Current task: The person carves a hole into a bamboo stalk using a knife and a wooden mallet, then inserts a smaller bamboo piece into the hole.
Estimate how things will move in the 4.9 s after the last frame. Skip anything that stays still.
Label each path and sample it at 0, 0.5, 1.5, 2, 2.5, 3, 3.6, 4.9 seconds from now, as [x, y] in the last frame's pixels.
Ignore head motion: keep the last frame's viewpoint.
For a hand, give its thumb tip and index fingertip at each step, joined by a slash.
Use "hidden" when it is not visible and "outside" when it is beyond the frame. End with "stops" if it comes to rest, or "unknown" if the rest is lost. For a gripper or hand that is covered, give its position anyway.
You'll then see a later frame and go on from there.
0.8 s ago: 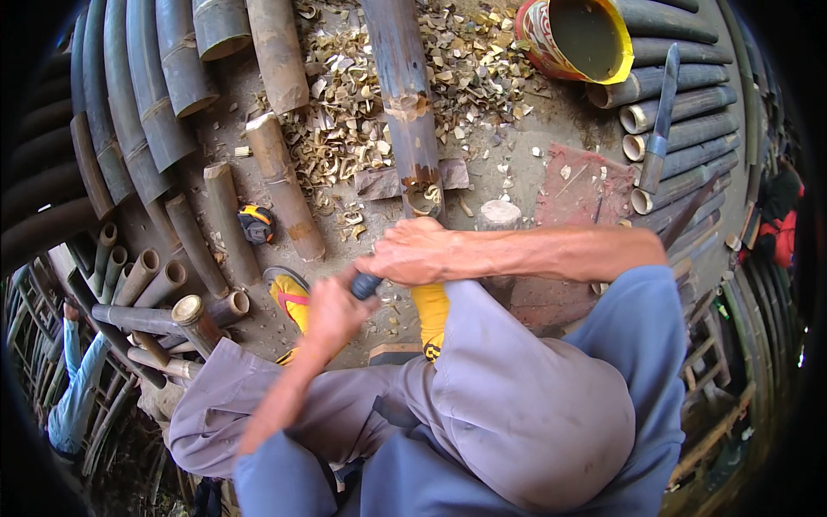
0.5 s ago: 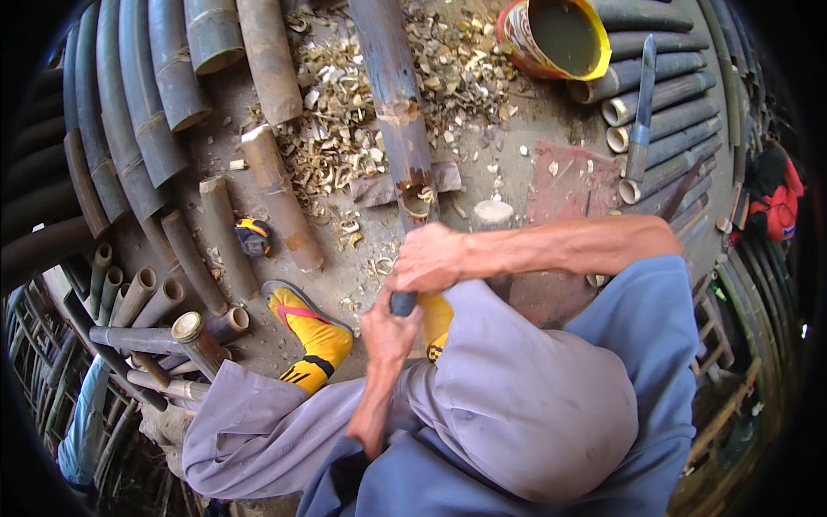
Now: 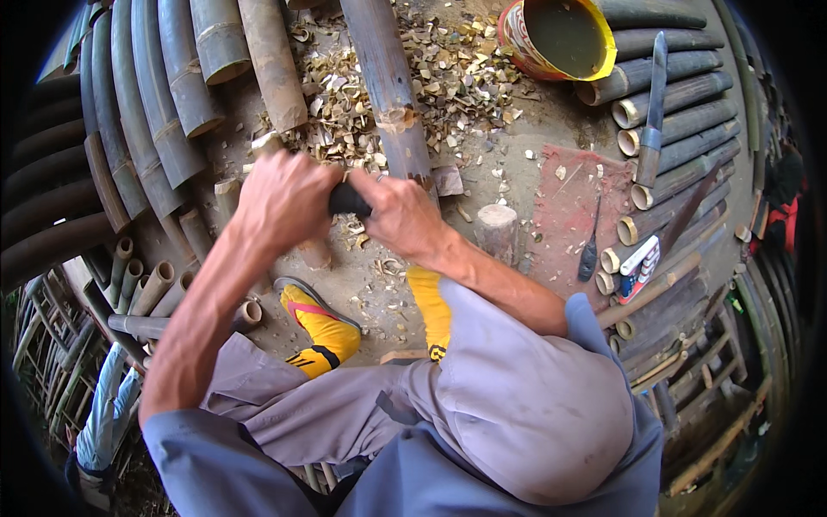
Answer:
carving knife with dark wrapped handle: [355, 200] [381, 209] [475, 223] [481, 199] [471, 246] [466, 204] [462, 198] [346, 253]
left hand: [314, 203]/[319, 190] [400, 267]/[366, 218] [474, 212]/[480, 223] [462, 190]/[480, 174] [464, 237]/[471, 250] [464, 194]/[479, 185] [488, 267]/[470, 218] [342, 273]/[329, 250]
right hand: [365, 207]/[359, 186] [418, 265]/[437, 194] [496, 256]/[499, 225] [517, 172]/[491, 162] [482, 278]/[487, 253] [505, 203]/[497, 186] [450, 260]/[458, 219] [362, 244]/[339, 238]

